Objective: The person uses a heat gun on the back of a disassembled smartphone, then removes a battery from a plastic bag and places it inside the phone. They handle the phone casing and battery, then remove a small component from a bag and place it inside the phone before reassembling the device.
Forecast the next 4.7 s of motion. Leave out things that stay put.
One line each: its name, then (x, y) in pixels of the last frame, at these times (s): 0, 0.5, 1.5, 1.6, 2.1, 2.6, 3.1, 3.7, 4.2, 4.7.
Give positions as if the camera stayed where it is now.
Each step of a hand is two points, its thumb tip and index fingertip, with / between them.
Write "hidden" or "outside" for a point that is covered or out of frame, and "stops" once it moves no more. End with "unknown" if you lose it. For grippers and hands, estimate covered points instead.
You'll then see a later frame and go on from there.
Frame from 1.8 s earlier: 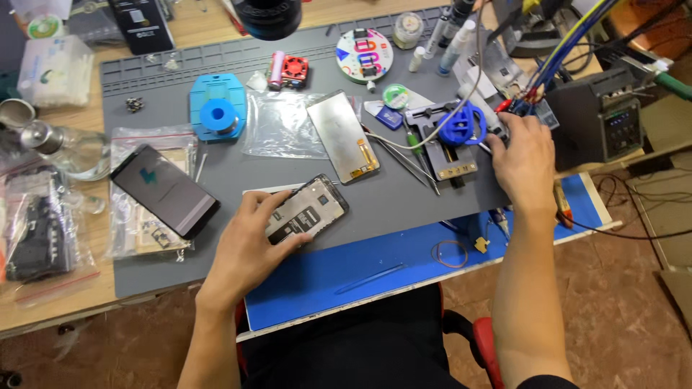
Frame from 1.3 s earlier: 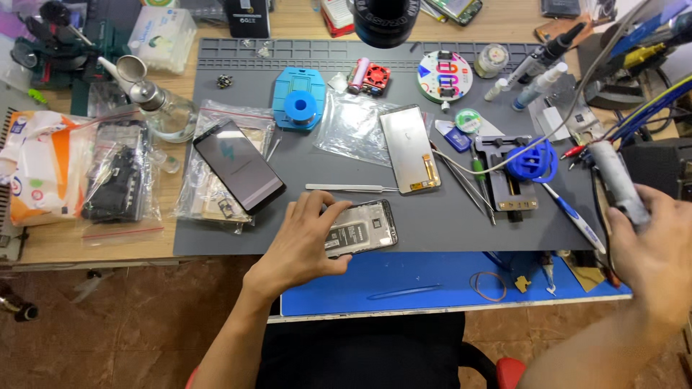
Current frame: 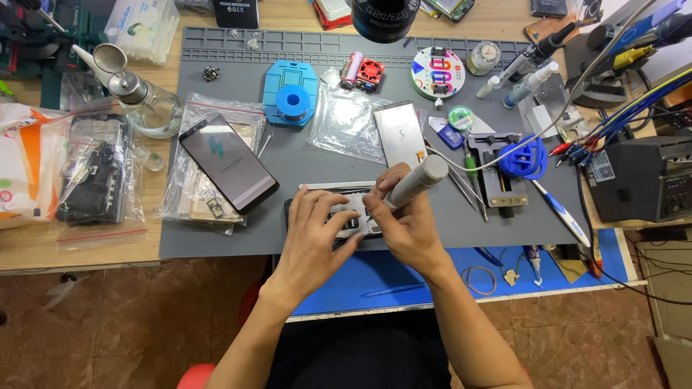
grey pen-shaped rotary tool: (409, 186) (403, 198) (397, 200) (398, 199) (393, 202) (453, 181) (435, 188) (419, 197) (409, 212) (402, 218)
left hand: (359, 232)/(356, 216) (365, 227)/(357, 221) (359, 224)/(354, 223) (360, 224)/(354, 224) (360, 226)/(355, 221) (367, 220)/(363, 221) (360, 217)/(358, 217) (358, 230)/(359, 227) (358, 234)/(357, 232) (361, 235)/(354, 235)
right hand: (368, 198)/(383, 190) (363, 207)/(378, 203) (359, 210)/(375, 205) (359, 210)/(374, 206) (355, 211)/(370, 207) (401, 188)/(418, 187) (388, 198)/(403, 195) (375, 208)/(389, 205) (364, 224)/(381, 219) (363, 227)/(377, 225)

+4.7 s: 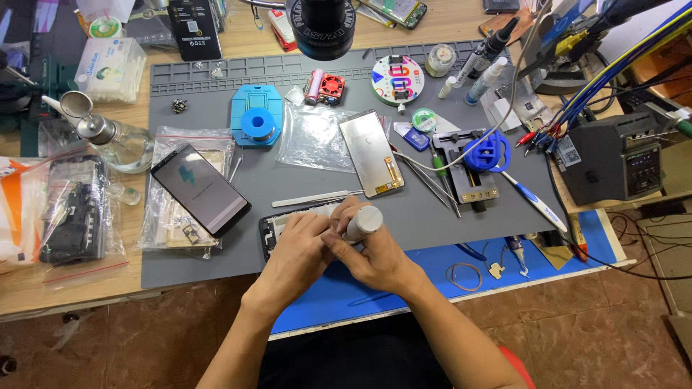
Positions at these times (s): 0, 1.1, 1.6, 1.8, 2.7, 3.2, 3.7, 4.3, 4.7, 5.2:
grey pen-shaped rotary tool: (361, 224) (375, 211) (454, 190) (460, 189) (455, 194) (393, 204) (347, 216) (332, 236) (334, 232) (330, 230)
left hand: (336, 244)/(329, 245) (338, 239)/(332, 240) (341, 241)/(338, 241) (344, 241)/(338, 240) (316, 144)/(325, 142) (294, 252)/(289, 227) (309, 253)/(302, 249) (310, 251)/(303, 247) (309, 248)/(306, 245) (310, 243)/(305, 247)
right hand: (326, 236)/(340, 232) (333, 223)/(347, 219) (410, 188)/(428, 189) (417, 187)/(435, 190) (413, 191)/(428, 196) (339, 217)/(360, 212) (302, 229)/(318, 225) (287, 248)/(304, 241) (290, 246)/(306, 240) (291, 244)/(305, 238)

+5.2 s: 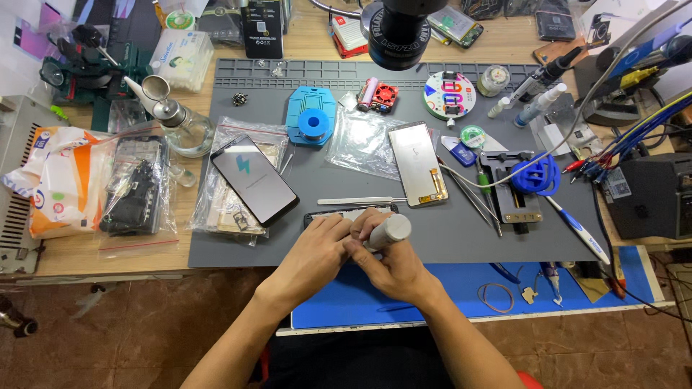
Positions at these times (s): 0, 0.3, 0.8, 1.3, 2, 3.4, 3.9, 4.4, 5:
grey pen-shaped rotary tool: (387, 232) (390, 226) (390, 227) (396, 223) (451, 209) (435, 287) stops
silver-backed phone display panel: (418, 164) (418, 164) (418, 164) (418, 164) (418, 164) (418, 164) (415, 161) (413, 160) (449, 168)
left hand: (354, 243)/(349, 247) (356, 243)/(350, 246) (355, 243)/(351, 245) (354, 241)/(350, 242) (361, 248)/(358, 244) (361, 247)/(354, 248) (356, 194)/(351, 195) (355, 180)/(357, 181) (368, 162)/(377, 156)
right hand: (348, 241)/(363, 237) (351, 239)/(366, 235) (351, 238)/(364, 235) (352, 236)/(367, 235) (405, 213)/(420, 210) (438, 221)/(455, 204) (402, 188)/(441, 151) (404, 189)/(438, 148) (432, 191)/(475, 159)

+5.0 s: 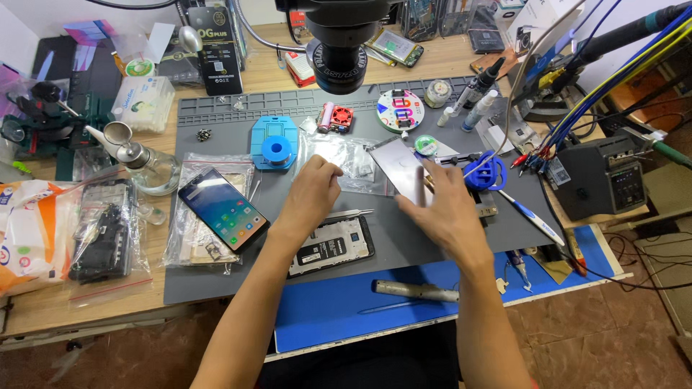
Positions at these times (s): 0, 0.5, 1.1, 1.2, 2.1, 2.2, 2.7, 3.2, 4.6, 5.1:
silver-backed phone display panel: (405, 175) (426, 235) (424, 230) (426, 230) (420, 234) stops
small clear bag of phone parts: (353, 162) (353, 162) (353, 162) (353, 162) (360, 161) (369, 160) (356, 170) (346, 176) (351, 195) (352, 186)
left hand: (332, 180)/(339, 173) (339, 178)/(339, 183) (342, 178)/(340, 183) (345, 179)/(341, 184) (331, 165)/(338, 156) (332, 163)/(337, 151) (348, 176)/(342, 173) (337, 178)/(328, 178) (345, 203)/(339, 198) (339, 191)/(331, 173)
right hand: (391, 198)/(426, 164) (423, 265)/(439, 231) (419, 264)/(433, 226) (420, 258)/(436, 222) (378, 153)/(376, 148) (386, 150)/(385, 149) (353, 161)/(362, 132) (347, 173)/(350, 166) (347, 210)/(354, 209) (349, 199)/(350, 196)

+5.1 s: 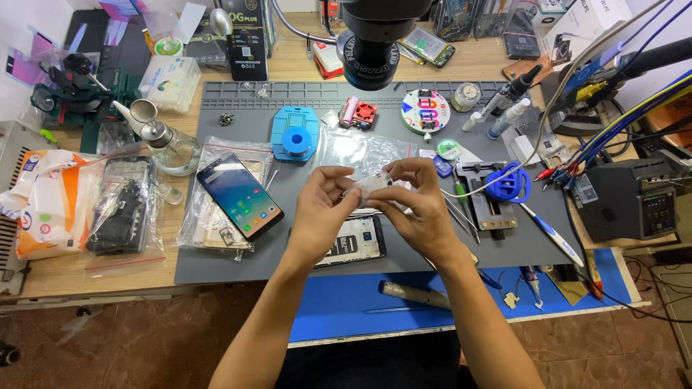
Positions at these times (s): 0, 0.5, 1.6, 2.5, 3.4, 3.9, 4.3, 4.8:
small clear bag of phone parts: (371, 186) (369, 189) (359, 188) (334, 175) (344, 198) (338, 208) (310, 178) (301, 161)
left hand: (358, 190)/(352, 171) (358, 197)/(353, 193) (344, 190)/(341, 184) (309, 181)/(316, 174) (318, 198)/(321, 184) (334, 190)/(325, 187) (318, 167)/(293, 137) (324, 166)/(313, 167)
right hand: (368, 200)/(370, 197) (362, 201)/(368, 201) (378, 205)/(383, 190) (376, 194)/(377, 185) (382, 179)/(417, 136) (356, 177)/(373, 128) (368, 179)/(366, 133) (364, 177)/(356, 142)

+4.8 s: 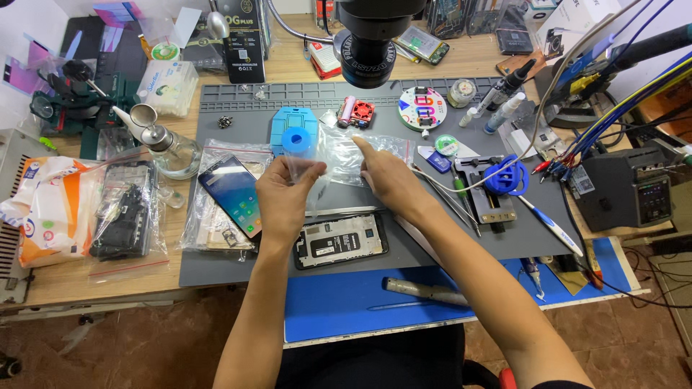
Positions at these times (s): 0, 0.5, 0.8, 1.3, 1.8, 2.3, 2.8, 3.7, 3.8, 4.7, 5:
small clear bag of phone parts: (304, 159) (301, 158) (313, 173) (334, 180) (338, 187) (334, 181) (313, 176) (334, 189) (334, 189) (345, 172) (310, 181)
left hand: (326, 163)/(316, 165) (323, 163)/(310, 164) (336, 172)/(327, 169) (354, 184)/(349, 178) (354, 187)/(349, 186) (355, 183)/(350, 177) (330, 172)/(328, 169) (350, 186)/(348, 182) (350, 187)/(348, 181) (337, 186)/(349, 180) (308, 181)/(314, 172)
right hand: (365, 175)/(356, 140) (362, 175)/(350, 151) (367, 158)/(367, 124) (349, 163)/(344, 122) (347, 173)/(332, 135) (351, 158)/(340, 125) (369, 171)/(361, 139) (343, 181)/(333, 130) (344, 180)/(332, 132) (380, 146)/(400, 103) (420, 155)/(422, 147)

